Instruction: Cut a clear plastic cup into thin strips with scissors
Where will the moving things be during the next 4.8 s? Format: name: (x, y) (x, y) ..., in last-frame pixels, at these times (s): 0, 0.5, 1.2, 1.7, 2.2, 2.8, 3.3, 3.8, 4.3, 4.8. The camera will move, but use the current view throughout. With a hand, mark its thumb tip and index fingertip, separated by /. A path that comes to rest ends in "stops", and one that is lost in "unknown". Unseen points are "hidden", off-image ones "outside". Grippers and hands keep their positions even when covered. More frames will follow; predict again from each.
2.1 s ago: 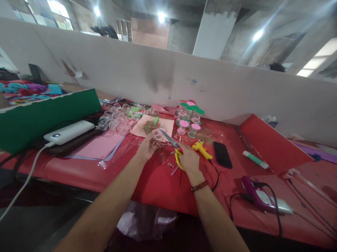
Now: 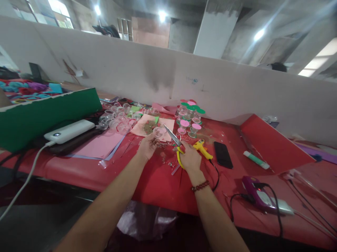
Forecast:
left hand: (156, 133)/(158, 132) (155, 133)/(155, 131) (154, 133)/(155, 132) (152, 132)/(154, 132) (154, 132)/(152, 132) (155, 134)/(154, 134) (154, 134)/(154, 133) (154, 133)/(156, 130) (154, 132)/(157, 131) (150, 130)/(154, 131)

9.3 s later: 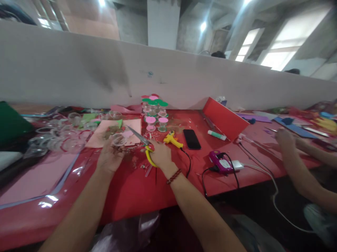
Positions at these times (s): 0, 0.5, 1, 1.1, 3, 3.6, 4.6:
yellow and red handled scissors: (146, 143) (145, 146) (146, 146) (144, 146) (149, 142) (152, 136) (241, 151)
right hand: (146, 149)/(149, 142) (142, 152)/(147, 143) (142, 152)/(147, 143) (143, 151)/(147, 144) (152, 150)/(153, 141) (153, 144)/(154, 134) (249, 151)/(243, 149)

